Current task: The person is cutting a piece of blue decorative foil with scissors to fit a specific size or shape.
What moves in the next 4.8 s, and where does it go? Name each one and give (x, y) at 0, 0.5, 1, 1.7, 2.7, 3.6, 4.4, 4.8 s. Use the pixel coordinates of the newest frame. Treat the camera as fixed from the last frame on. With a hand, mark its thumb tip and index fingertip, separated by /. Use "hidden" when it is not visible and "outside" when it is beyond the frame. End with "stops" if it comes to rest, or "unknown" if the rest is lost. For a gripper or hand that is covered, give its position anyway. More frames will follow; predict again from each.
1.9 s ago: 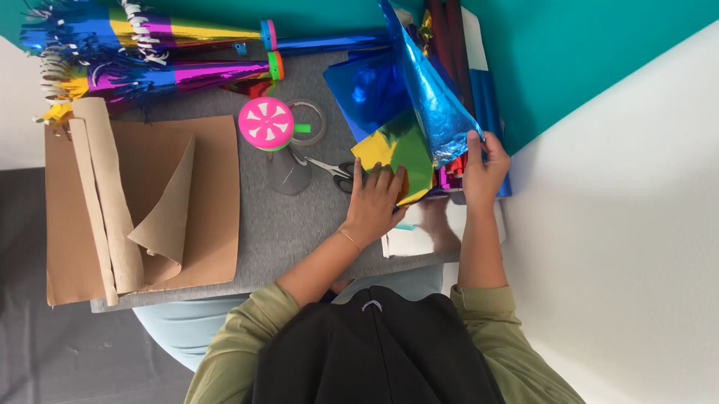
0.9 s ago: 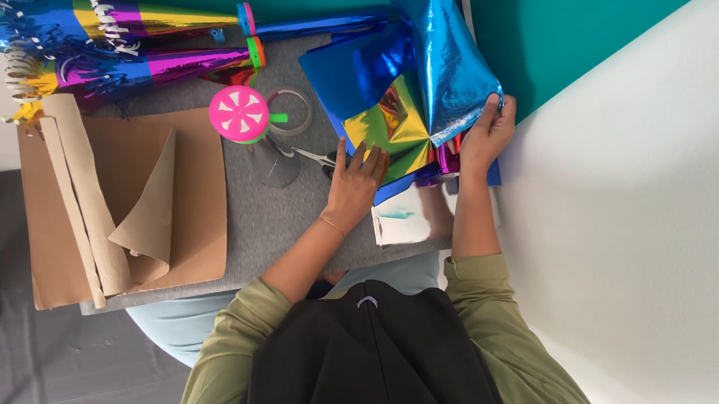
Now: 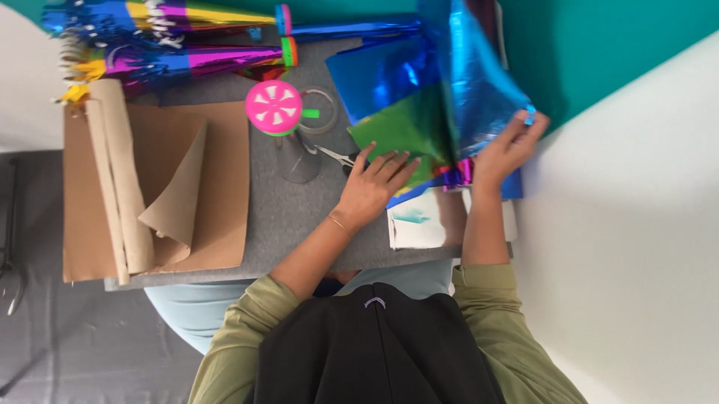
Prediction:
light blue foil sheet with white back: (481, 84) (388, 103) (394, 98) (516, 69) (385, 115) (528, 66) (515, 36) (499, 32)
curled dark blue foil sheet: hidden hidden hidden hidden hidden hidden (475, 168) (512, 186)
left hand: (404, 170)/(417, 162) (400, 166)/(405, 163) (397, 176)/(403, 174) (391, 183)/(398, 179) (400, 192)/(406, 167) (430, 164)/(436, 127) (401, 152)/(401, 97) (440, 120)/(447, 88)
right hand: (522, 112)/(526, 108) (422, 162)/(431, 146) (432, 147)/(443, 146) (517, 121)/(542, 106) (430, 162)/(438, 154) (530, 144)/(542, 132) (639, 25)/outside outside

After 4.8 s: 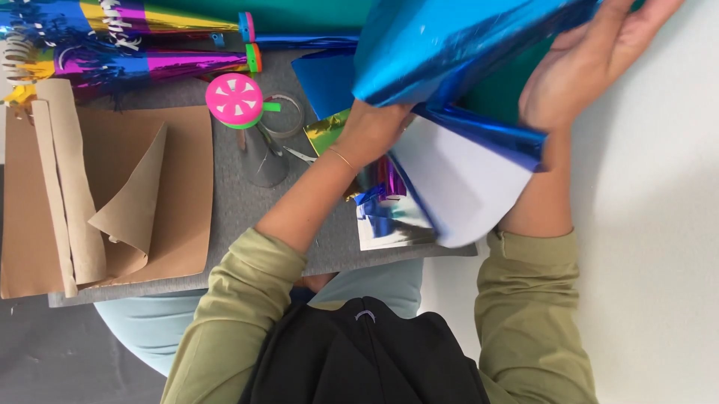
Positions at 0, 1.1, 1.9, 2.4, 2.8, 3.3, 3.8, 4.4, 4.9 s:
light blue foil sheet with white back: (461, 39) (584, 91) (563, 163) (547, 216) (365, 177) (246, 137) (255, 145) (232, 119) (286, 243)
party horn with pink wheel cap: (250, 132) (250, 132) outside (338, 22) (239, 62) stops
curled dark blue foil sheet: (472, 168) (407, 46) stops
left hand: (411, 122)/(416, 91) (375, 235)/(352, 227) (360, 5)/outside (344, 56)/(312, 40) (264, 183)/(274, 110) (95, 117)/(65, 101) (61, 77)/(38, 68) (93, 137)/(65, 110) (215, 297)/(222, 287)
right hand: (619, 6)/outside (588, 228)/(599, 212) unknown

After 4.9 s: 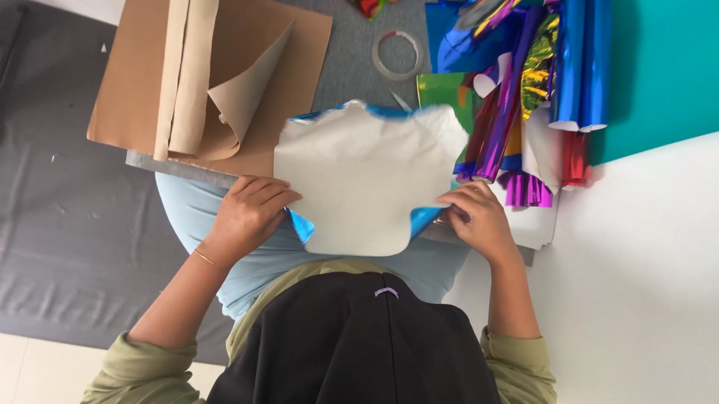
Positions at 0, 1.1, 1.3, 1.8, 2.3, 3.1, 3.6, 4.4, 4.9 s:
light blue foil sheet with white back: (365, 180) (368, 137) (373, 137) (370, 142) (382, 144) (369, 140) (371, 142) (351, 198) (350, 191)
left hand: (284, 202)/(297, 195) (281, 183)/(276, 164) (283, 181)/(278, 153) (386, 213)/(400, 184) (397, 221)/(413, 187) (394, 220)/(394, 177) (304, 198)/(323, 170) (372, 263)/(373, 243) (332, 216)/(328, 197)
right hand: (450, 209)/(437, 199) (446, 197)/(451, 203) (450, 194)/(459, 197) (444, 197)/(431, 185) (371, 223)/(390, 182) (404, 219)/(434, 184) (413, 219)/(443, 185) (399, 232)/(376, 225) (450, 144)/(441, 143)

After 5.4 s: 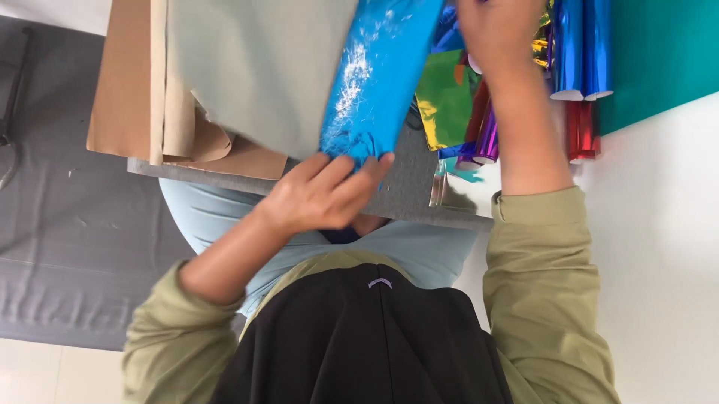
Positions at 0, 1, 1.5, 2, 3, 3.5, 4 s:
light blue foil sheet with white back: (303, 73) (330, 82) (329, 85) (330, 86) (330, 117) (338, 135) (346, 165)
black-handled scissors: (413, 112) (405, 143) (408, 154) (411, 152) (408, 184) (418, 208) (445, 160)
left hand: (374, 173)/(385, 159) (356, 163)/(352, 134) (343, 152)/(348, 128) (339, 141)/(341, 123) (383, 187)/(386, 210) (381, 202)/(384, 226) (369, 242)/(358, 253)
right hand: (437, 12)/outside (413, 165)/(420, 153) (412, 178)/(420, 171) (399, 175)/(415, 147) (382, 194)/(401, 182) (393, 212)/(411, 202) (419, 159)/(441, 151)

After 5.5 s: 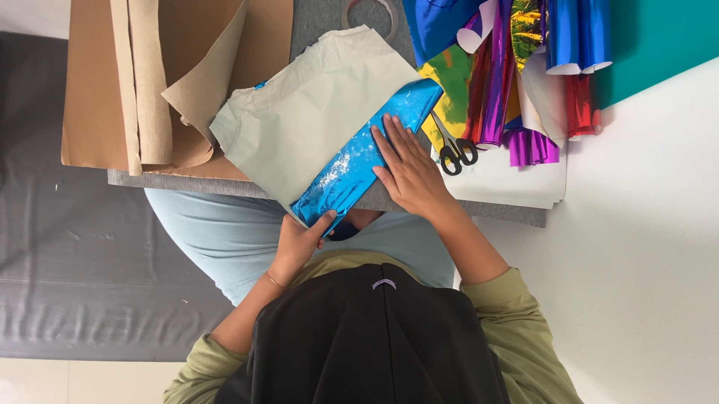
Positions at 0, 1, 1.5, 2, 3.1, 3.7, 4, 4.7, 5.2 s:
light blue foil sheet with white back: (326, 129) (324, 124) (328, 118) (327, 116) (335, 111) (325, 109) (333, 109) (293, 92) (323, 80)
black-handled scissors: (449, 146) (449, 146) (449, 146) (449, 146) (449, 146) (449, 146) (449, 146) (441, 137) (444, 174)
left hand: (332, 213)/(329, 226) (315, 205)/(320, 228) (311, 204)/(317, 227) (308, 209)/(313, 227) (314, 205)/(321, 234) (319, 198)/(330, 230) (318, 202)/(330, 237) (364, 158)/(368, 166) (389, 139)/(385, 148)
right hand: (374, 167)/(371, 129) (426, 112)/(442, 105) (425, 99)/(438, 98) (429, 89)/(435, 65) (455, 73)/(450, 86) (371, 156)/(372, 163) (411, 100)/(414, 103) (445, 158)/(453, 145) (440, 197)/(440, 169)

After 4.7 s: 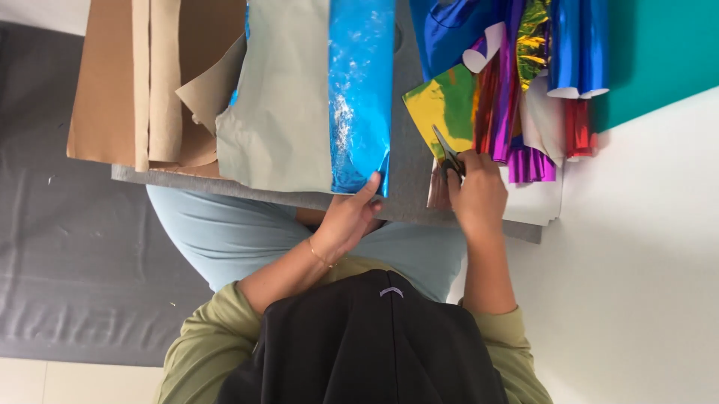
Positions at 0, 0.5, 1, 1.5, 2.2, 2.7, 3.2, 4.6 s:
light blue foil sheet with white back: (312, 99) (342, 90) (346, 92) (350, 99) (346, 104) (343, 105) (347, 107) (356, 120)
black-handled scissors: (449, 155) (452, 191) (424, 217) (422, 211) (419, 207) (417, 209) (420, 208) (424, 207)
left hand: (376, 169)/(378, 177) (401, 152)/(396, 160) (406, 158)/(400, 166) (413, 170)/(408, 176) (412, 187)/(408, 187) (410, 188)/(405, 184) (410, 197)/(407, 184) (395, 200)/(385, 194)
right hand: (451, 175)/(460, 163) (445, 213)/(446, 185) (439, 228)/(406, 214) (432, 222)/(417, 209) (420, 216)/(424, 216) (419, 219)/(423, 220) (424, 219)/(425, 216) (422, 211)/(427, 213)

